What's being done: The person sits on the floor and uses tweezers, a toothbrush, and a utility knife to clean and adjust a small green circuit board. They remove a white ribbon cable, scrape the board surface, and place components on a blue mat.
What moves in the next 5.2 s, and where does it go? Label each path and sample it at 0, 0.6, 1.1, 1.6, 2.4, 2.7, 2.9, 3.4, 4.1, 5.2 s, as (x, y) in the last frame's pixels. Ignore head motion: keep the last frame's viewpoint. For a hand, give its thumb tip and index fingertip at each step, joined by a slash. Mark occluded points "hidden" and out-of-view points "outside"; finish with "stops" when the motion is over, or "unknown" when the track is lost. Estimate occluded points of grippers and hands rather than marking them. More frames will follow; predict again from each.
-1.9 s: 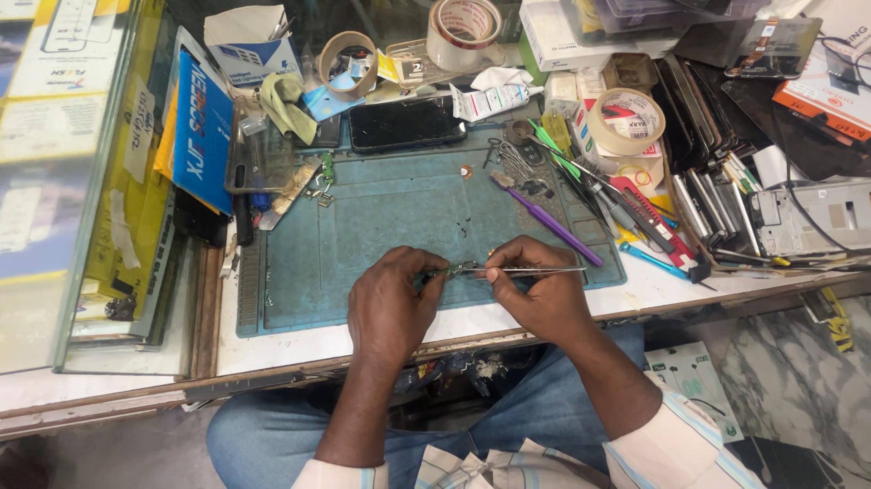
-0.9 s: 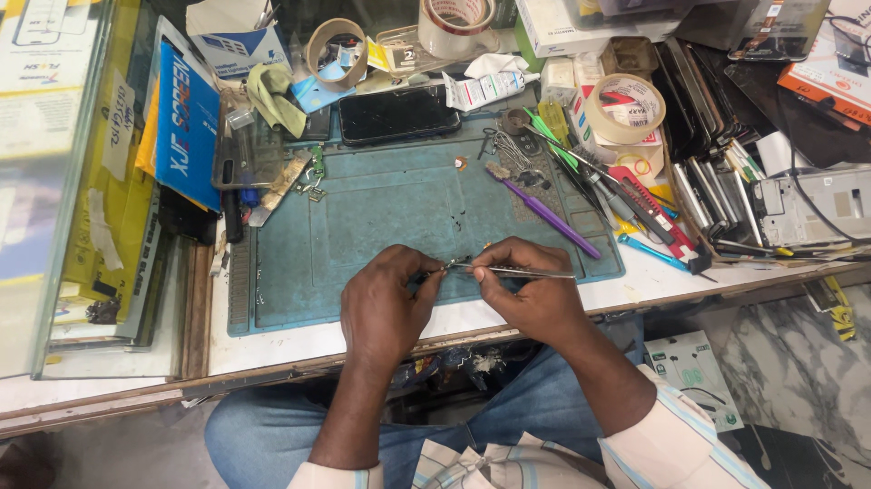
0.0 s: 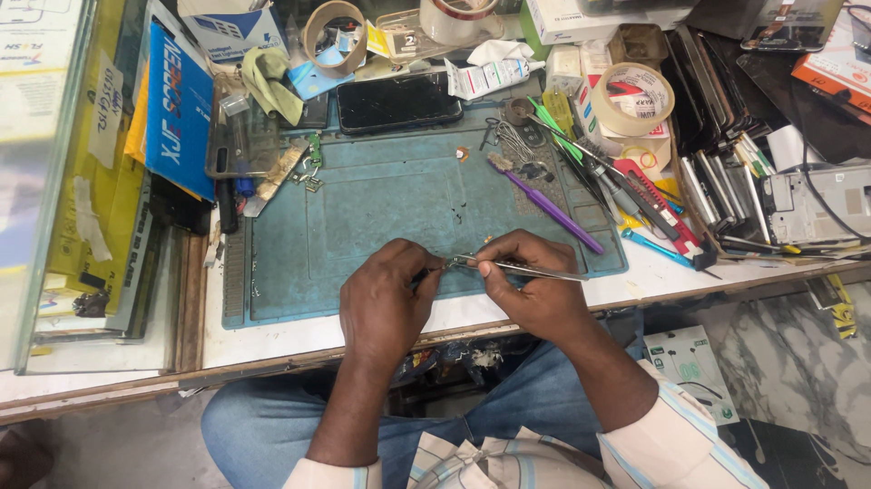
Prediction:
small green circuit board: (449, 262) (445, 264) (445, 267) (444, 268) (444, 262) (445, 262) (445, 263) (442, 268) (449, 260) (421, 246)
silver tweezers: (524, 268) (519, 265) (524, 255) (524, 251) (525, 258) (525, 259) (523, 262) (522, 256) (559, 227) (500, 228)
left hand: (438, 273)/(434, 266) (434, 274)/(433, 266) (433, 274)/(432, 271) (436, 273)/(432, 272) (435, 274)/(430, 270) (434, 274)/(431, 269) (435, 275)/(431, 269) (432, 275)/(428, 274) (438, 272)/(434, 267) (415, 253)/(405, 238)
right hand: (481, 266)/(484, 259) (474, 268)/(475, 262) (478, 263)/(479, 257) (487, 258)/(489, 251) (488, 259)/(491, 255) (487, 262)/(490, 257) (480, 264)/(485, 258) (484, 262)/(487, 256) (518, 230)/(513, 223) (498, 237)/(507, 212)

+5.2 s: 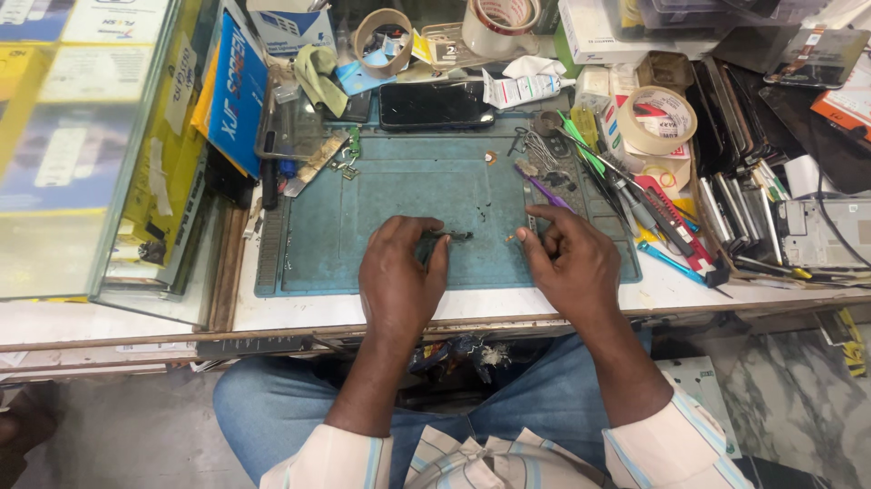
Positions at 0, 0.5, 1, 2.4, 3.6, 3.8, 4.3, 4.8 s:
silver tweezers: (529, 215) (546, 224) stops
short white wire: (342, 162) (342, 162) (349, 150) (426, 203) (437, 208) (445, 212) (480, 236) (504, 250)
black tweezers-like tool: (604, 190) (604, 190) (604, 190) (604, 190) (610, 182) (613, 190) (519, 263) (550, 274)
left hand: (443, 239)/(436, 224) (396, 204)/(383, 183) (351, 165)/(345, 158) (412, 192)/(426, 184) (434, 207)/(433, 215) (441, 209)/(438, 213) (473, 243)/(477, 253) (498, 255)/(500, 261)
right hand: (521, 233)/(532, 209) (520, 232)/(531, 211) (521, 235)/(531, 213) (574, 227)/(561, 207) (591, 194)/(609, 192) (600, 189)/(616, 185) (513, 274)/(512, 235) (529, 276)/(534, 249)

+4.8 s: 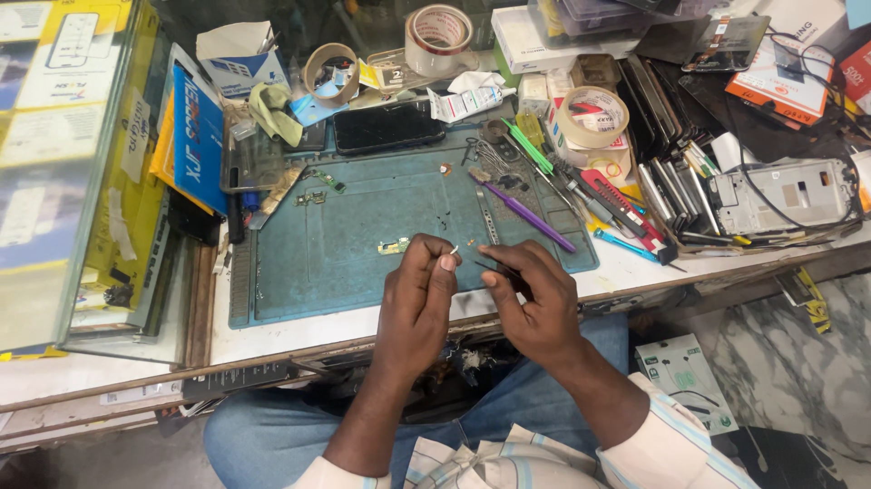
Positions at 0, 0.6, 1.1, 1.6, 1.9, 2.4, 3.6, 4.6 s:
short white wire: (453, 251) (473, 275) (470, 275) (467, 275) (486, 286) (521, 309) (522, 267) (502, 270)
black tweezers-like tool: (501, 269) (488, 277) (501, 304) (540, 261) (494, 294) (527, 310) (546, 265) (526, 284)
left hand: (448, 257)/(452, 262) (470, 280)/(463, 283) (484, 270)/(494, 302) (449, 283)/(452, 312) (476, 289)/(473, 314) (512, 314)/(494, 339) (528, 291)/(504, 327) (497, 279)/(488, 289)
right hand: (481, 273)/(482, 248) (484, 280)/(493, 285) (497, 281)/(490, 306) (555, 262)/(533, 279) (507, 298)/(498, 321) (540, 308)/(528, 339) (533, 256)/(542, 261) (510, 283)/(519, 286)

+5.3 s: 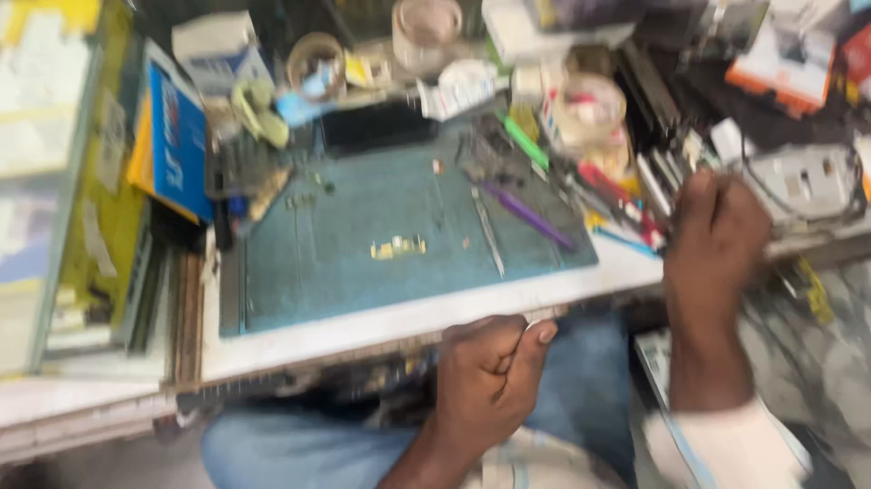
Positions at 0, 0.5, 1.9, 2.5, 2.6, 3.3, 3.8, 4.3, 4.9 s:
short white wire: (531, 326) (502, 290) (530, 334) (476, 307) (476, 305) (490, 317) (491, 328) (477, 321) (448, 275)
black tweezers-like tool: (526, 295) (525, 299) hidden (554, 199) (556, 205) (550, 199) stops
left hand: (550, 314)/(520, 349) (520, 314)/(493, 339) (529, 344)/(507, 374) (485, 315)/(491, 330) (488, 315)/(493, 331) (500, 333)/(491, 342) (491, 336)/(482, 327) (464, 317)/(464, 320) (387, 266)/(363, 234)
right hand: (656, 191)/(646, 204) (525, 299)/(524, 303) (604, 240)/(591, 267) (553, 211)/(555, 180) (549, 221)/(550, 195) (501, 324)/(498, 321) (499, 339)/(501, 326) (486, 328)/(484, 319) (455, 279)/(456, 274)

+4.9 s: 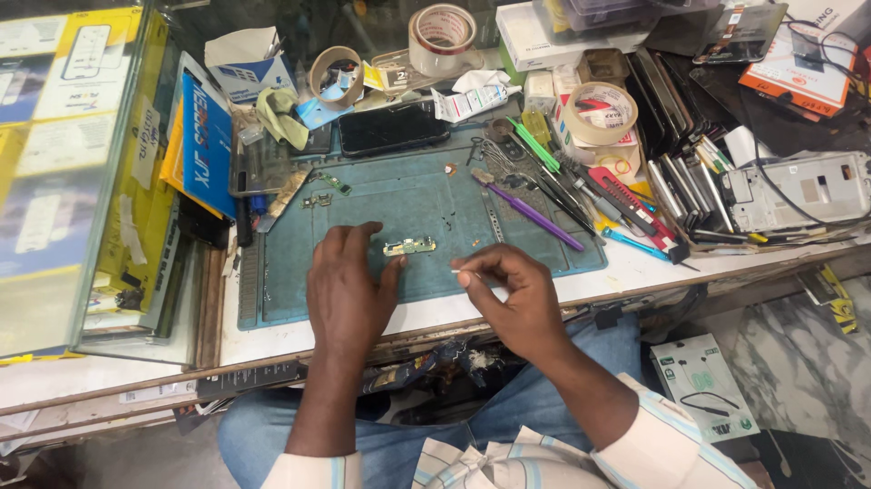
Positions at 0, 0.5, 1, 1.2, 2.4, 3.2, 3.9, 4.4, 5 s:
short white wire: (459, 272) (478, 242) (461, 253) (461, 255) (459, 252) (452, 252) stops
left hand: (399, 262)/(376, 229) (402, 261)/(393, 255) (419, 266)/(413, 260) (418, 264)/(413, 261) (420, 263)/(413, 260) (420, 266)/(413, 262) stops
right hand: (466, 277)/(467, 271) (474, 245)/(479, 239) (449, 260)/(453, 251) (447, 261)/(450, 252) (446, 258)/(449, 251) (441, 261)/(444, 252) stops

